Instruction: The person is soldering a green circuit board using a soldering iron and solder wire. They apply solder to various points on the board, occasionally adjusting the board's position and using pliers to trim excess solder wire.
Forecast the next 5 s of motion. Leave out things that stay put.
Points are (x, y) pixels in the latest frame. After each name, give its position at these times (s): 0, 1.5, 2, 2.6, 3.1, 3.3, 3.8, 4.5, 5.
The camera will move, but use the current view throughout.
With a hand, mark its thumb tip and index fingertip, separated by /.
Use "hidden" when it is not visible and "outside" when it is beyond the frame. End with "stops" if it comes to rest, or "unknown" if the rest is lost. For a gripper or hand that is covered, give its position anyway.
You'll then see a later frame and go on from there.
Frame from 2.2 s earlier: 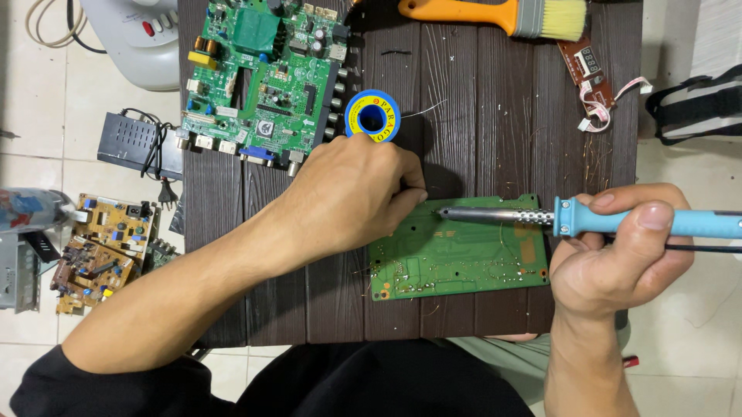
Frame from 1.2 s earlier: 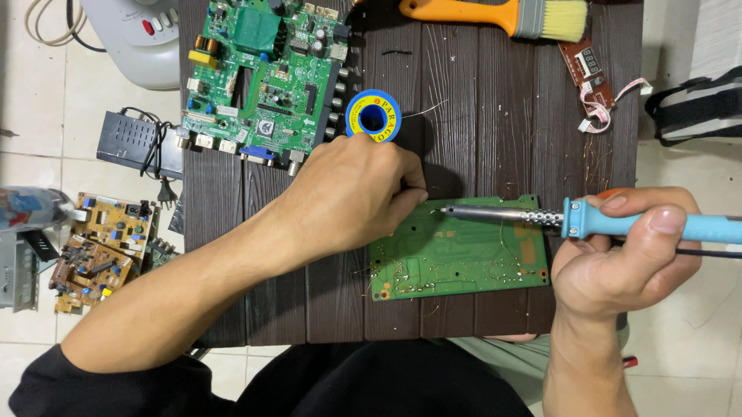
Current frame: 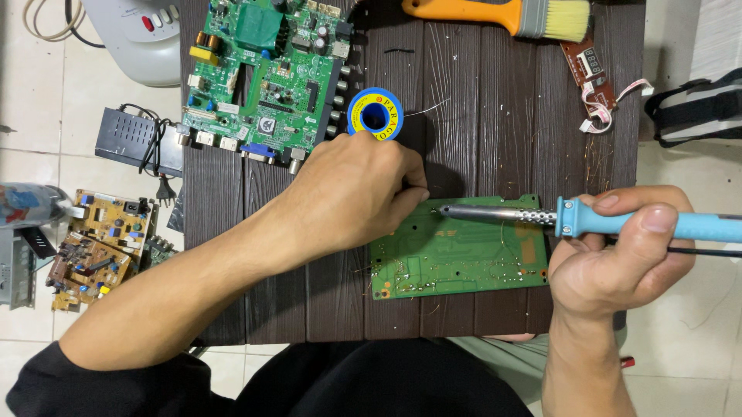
blue soldering iron: (575, 218) (655, 219) (666, 218) (571, 218) (567, 219) (568, 219) (566, 217) (569, 223) (579, 223)
right hand: (659, 208)/(605, 218) outside/(697, 221) outside/(699, 208) (650, 210)/(600, 216) (649, 209)/(597, 216) (648, 209)/(598, 216) (648, 207)/(599, 216) (651, 213)/(605, 219) (665, 218)/(615, 224)

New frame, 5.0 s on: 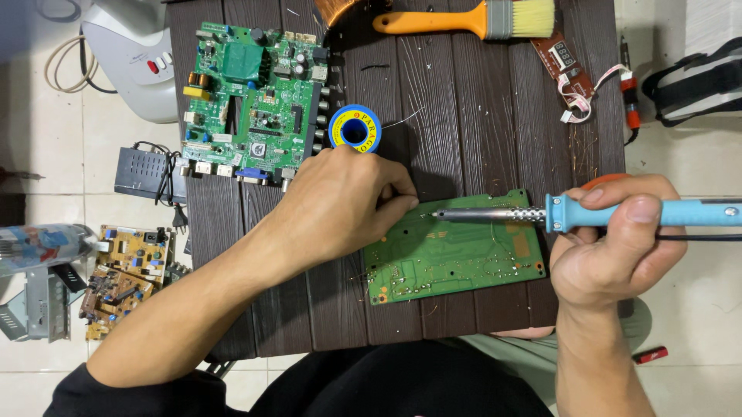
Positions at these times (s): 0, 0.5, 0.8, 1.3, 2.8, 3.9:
blue soldering iron: (565, 213) (568, 213) (566, 213) (566, 214) (591, 217) (647, 254)
left hand: (407, 203)/(401, 203) (407, 203)/(404, 203) (405, 202)/(403, 204) (405, 203)/(403, 203) (408, 195)/(412, 191) (369, 152)/(369, 112)
right hand: (644, 201)/(602, 211) (648, 200)/(603, 212) (646, 200)/(603, 212) (644, 201)/(604, 211) (680, 207)/(626, 221) (673, 305)/(667, 268)

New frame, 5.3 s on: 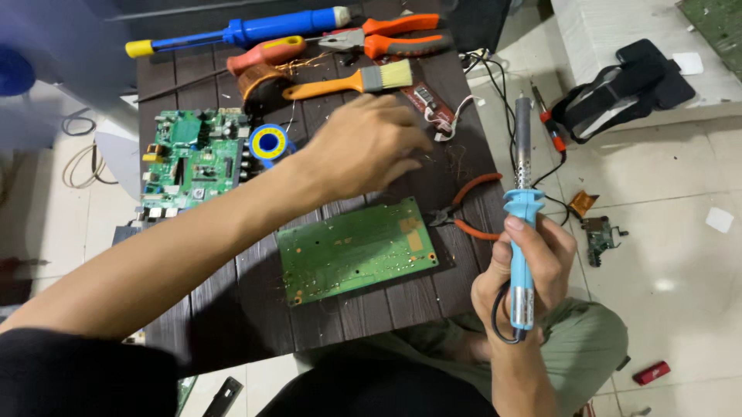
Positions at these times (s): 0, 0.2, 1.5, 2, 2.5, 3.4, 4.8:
blue soldering iron: (523, 206) (532, 206) (469, 113) (428, 106) (438, 112) (423, 131) (452, 137)
thin copper wire strand: hidden hidden hidden (394, 153) (371, 143) (382, 154) (387, 176)
left hand: (420, 168)/(427, 149) (447, 173)/(448, 164) (401, 154)/(400, 147) (390, 151)/(378, 148) (366, 128)/(350, 136) (369, 134)/(383, 129) (385, 187)/(383, 193)
right hand: (504, 247)/(515, 225) (510, 244)/(521, 223) (417, 170)/(445, 155) (401, 152)/(419, 148) (415, 156)/(428, 154) (391, 167)/(420, 176) (399, 170)/(449, 178)

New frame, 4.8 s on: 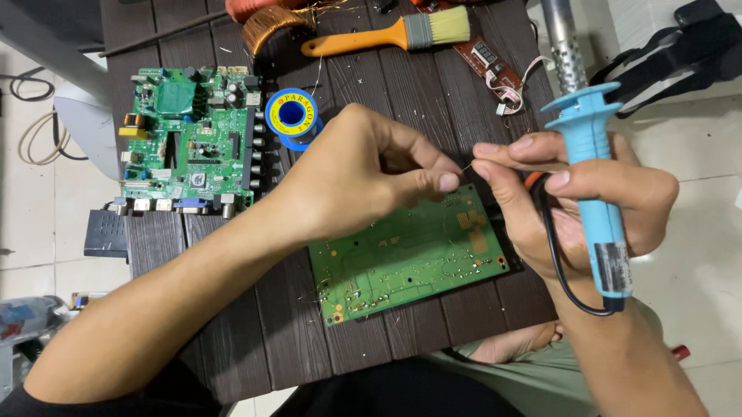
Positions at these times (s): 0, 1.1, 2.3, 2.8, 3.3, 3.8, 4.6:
blue soldering iron: (582, 116) (632, 267) (683, 272) (677, 264) (652, 272) (659, 283) (660, 277)
left hand: (460, 182)/(453, 188) (390, 191)/(373, 191) (387, 187)/(374, 187) (366, 119)/(353, 122) (382, 136)/(367, 139) (414, 161)/(409, 94) (337, 306)/(357, 272)
right hand: (482, 159)/(577, 175) (717, 299)/(670, 270) (728, 310)/(658, 323) (728, 305)/(652, 315) (739, 305)/(678, 286) outside/(690, 294) outside/(690, 285)

